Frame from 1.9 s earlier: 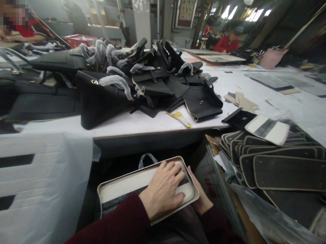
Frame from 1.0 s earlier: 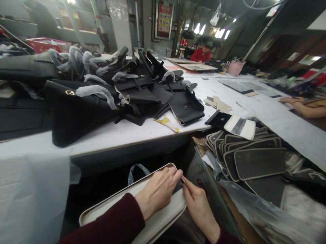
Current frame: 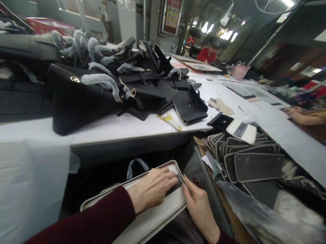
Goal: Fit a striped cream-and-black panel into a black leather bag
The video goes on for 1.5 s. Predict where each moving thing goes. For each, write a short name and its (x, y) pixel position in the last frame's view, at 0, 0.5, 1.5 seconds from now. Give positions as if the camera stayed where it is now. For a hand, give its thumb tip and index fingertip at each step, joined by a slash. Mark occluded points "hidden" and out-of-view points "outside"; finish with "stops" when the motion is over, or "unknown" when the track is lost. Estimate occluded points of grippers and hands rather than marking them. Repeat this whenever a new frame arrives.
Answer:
striped cream-and-black panel: (140, 207) (142, 209) (156, 205)
left hand: (171, 187)/(175, 188) (177, 173)/(176, 176) (176, 172)/(176, 177)
right hand: (184, 185)/(181, 175) (183, 185)/(181, 175) (179, 177)/(176, 182)

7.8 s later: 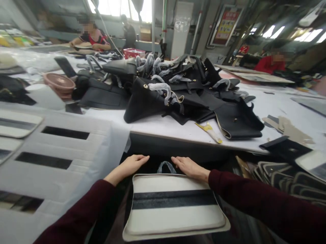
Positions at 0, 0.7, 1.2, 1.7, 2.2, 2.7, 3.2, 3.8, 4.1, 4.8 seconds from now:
striped cream-and-black panel: (174, 202) (172, 201) (172, 202) (164, 205) (158, 204) (154, 204) (153, 201) (155, 203) (154, 203) (173, 197)
black leather bag: (171, 172) (165, 172) (162, 175) (125, 212) (126, 209) (125, 204) (125, 204) (122, 211) (121, 212) (158, 174)
left hand: (154, 161)/(152, 167) (148, 168)/(150, 164) (148, 179)/(152, 176) (148, 181)/(151, 176) (134, 168)/(145, 179) unknown
right hand: (173, 158)/(172, 166) (172, 165)/(170, 168) (164, 165)/(166, 174) (153, 173)/(149, 176) (148, 174)/(146, 171) (144, 174)/(141, 171) (145, 172)/(144, 168) (143, 173)/(142, 182) (138, 175)/(140, 185) (166, 174)/(159, 170)

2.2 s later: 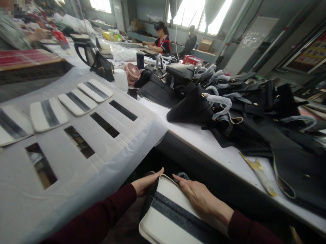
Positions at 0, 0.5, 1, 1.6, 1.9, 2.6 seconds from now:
striped cream-and-black panel: (178, 218) (178, 216) (178, 212) (181, 217) (179, 216) (202, 225)
black leather bag: (148, 200) (151, 196) (152, 196) (149, 202) (147, 202) (188, 188)
right hand: (180, 181)/(174, 176) (177, 179)/(170, 173) (178, 178)/(173, 171) (178, 178)/(170, 185) (172, 177)/(167, 187) (200, 194)/(189, 183)

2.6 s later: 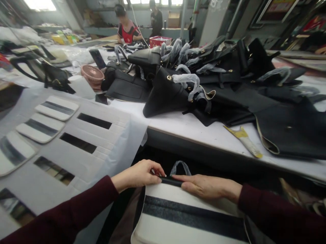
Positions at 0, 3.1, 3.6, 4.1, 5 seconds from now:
black leather bag: (173, 182) (205, 196) (202, 193) (197, 190) outside
left hand: (159, 181)/(163, 178) outside outside outside outside

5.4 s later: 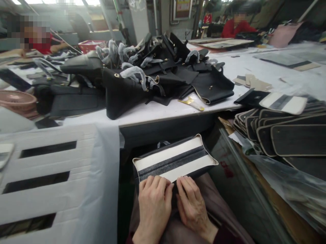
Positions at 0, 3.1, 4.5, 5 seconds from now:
striped cream-and-black panel: (174, 163) (184, 151) (189, 155) (190, 156)
black leather bag: (173, 193) (202, 165) (204, 170) (206, 170)
yellow scraper tool: (192, 104) (196, 108) hidden (214, 158)
left hand: (170, 183)/(170, 189) (179, 135)/(181, 128) (219, 163)/(222, 167) (209, 158)/(223, 163)
right hand: (183, 197)/(178, 181) (198, 113)/(199, 111) unknown

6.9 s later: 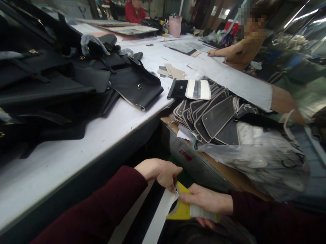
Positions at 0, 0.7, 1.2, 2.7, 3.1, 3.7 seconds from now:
striped cream-and-black panel: (147, 213) (146, 216) (133, 237) (145, 219) (142, 223) (145, 217)
black leather bag: (168, 232) (166, 233) outside (174, 206) (176, 208) (176, 203)
yellow scraper tool: (187, 207) (180, 205) (174, 215) hidden (149, 159) (153, 160)
left hand: (171, 195)/(182, 170) (171, 198)/(182, 178) (151, 166)/(152, 157) (144, 174)/(151, 180) (145, 173)/(146, 186) (144, 175)/(135, 158)
right hand: (179, 194)/(187, 216) (173, 193)/(183, 217) (168, 194)/(173, 233) unknown

